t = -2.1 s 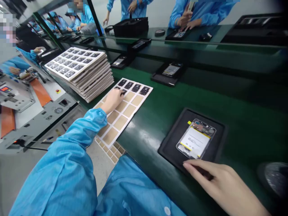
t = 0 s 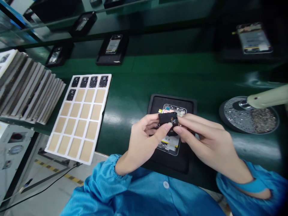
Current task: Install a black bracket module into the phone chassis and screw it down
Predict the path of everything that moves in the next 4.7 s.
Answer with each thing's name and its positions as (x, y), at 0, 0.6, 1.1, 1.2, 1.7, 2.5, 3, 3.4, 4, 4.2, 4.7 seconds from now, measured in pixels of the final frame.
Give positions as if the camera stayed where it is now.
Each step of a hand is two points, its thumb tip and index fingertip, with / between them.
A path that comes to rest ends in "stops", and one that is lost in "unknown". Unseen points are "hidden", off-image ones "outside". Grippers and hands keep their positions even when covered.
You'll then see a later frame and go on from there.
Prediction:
black bracket module: (168, 121) (171, 122) (172, 122) (172, 122) (171, 123) (172, 125) (173, 125) (172, 126) (175, 127) (179, 129) (182, 128)
left hand: (183, 129)/(169, 116) (187, 131)/(170, 119) (193, 131)/(170, 120) (194, 132)/(170, 122) (196, 131)/(164, 126) (195, 128)/(172, 120) (193, 130)/(169, 121) (194, 132)/(169, 123) (195, 134)/(173, 120) (192, 135)/(174, 122) (193, 140)/(182, 123)
right hand: (174, 127)/(167, 122) (179, 129)/(168, 120) (178, 129)/(169, 119) (179, 128)/(170, 118) (177, 129)/(167, 120) (180, 130)/(171, 113) (180, 131)/(179, 111) (179, 131)/(178, 112) (183, 126)/(172, 116) (184, 124)/(170, 119) (182, 129)/(169, 118)

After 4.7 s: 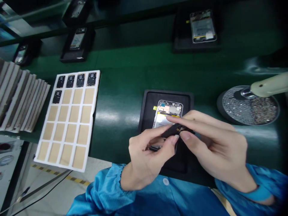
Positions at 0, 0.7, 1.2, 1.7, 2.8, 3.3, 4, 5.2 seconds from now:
black bracket module: (177, 130) (175, 129) (174, 129) (177, 132) (176, 129) (176, 130) (169, 119) (166, 127)
left hand: (189, 143)/(177, 125) (191, 141)/(172, 129) (188, 136)/(169, 124) (191, 141)/(170, 123) (194, 143)/(177, 123) (193, 139)/(171, 120) (161, 131)/(170, 130) (169, 156)/(162, 137)
right hand: (177, 130)/(162, 119) (177, 126)/(161, 128) (173, 126)/(162, 132) (178, 125)/(163, 121) (177, 126)/(164, 120) (179, 128)/(167, 114) (170, 118)/(165, 110) (169, 125)/(159, 121)

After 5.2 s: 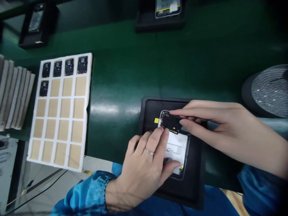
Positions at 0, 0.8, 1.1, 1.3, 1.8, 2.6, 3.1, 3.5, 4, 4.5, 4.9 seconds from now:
left hand: (177, 156)/(168, 133) (172, 152)/(166, 130) (175, 152)/(168, 130) (187, 161)/(169, 130) (192, 164)/(172, 129) (177, 154)/(168, 128) (188, 171)/(175, 135) (184, 151)/(172, 124) (161, 119)/(174, 112) (163, 122)/(170, 116) (177, 145)/(173, 121)
right hand: (179, 120)/(165, 115) (181, 116)/(169, 113) (182, 117)/(170, 113) (182, 117)/(170, 113) (182, 115)/(171, 113) (183, 115)/(172, 112) (184, 115)/(173, 110) (181, 112)/(168, 109) (182, 112)/(168, 109) (185, 132)/(172, 116) (184, 134)/(176, 120)

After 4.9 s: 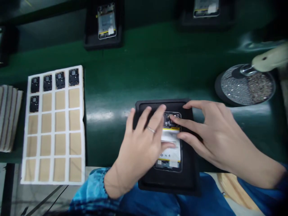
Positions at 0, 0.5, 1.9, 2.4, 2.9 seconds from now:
black bracket module: (171, 119) (165, 116) stops
cream electric screwdriver: (269, 60) hidden hidden (287, 99) (234, 112)
left hand: (173, 142)/(166, 121) (174, 148)/(173, 122) (160, 138)/(167, 123) (178, 145)/(173, 122) (180, 149)/(177, 125)

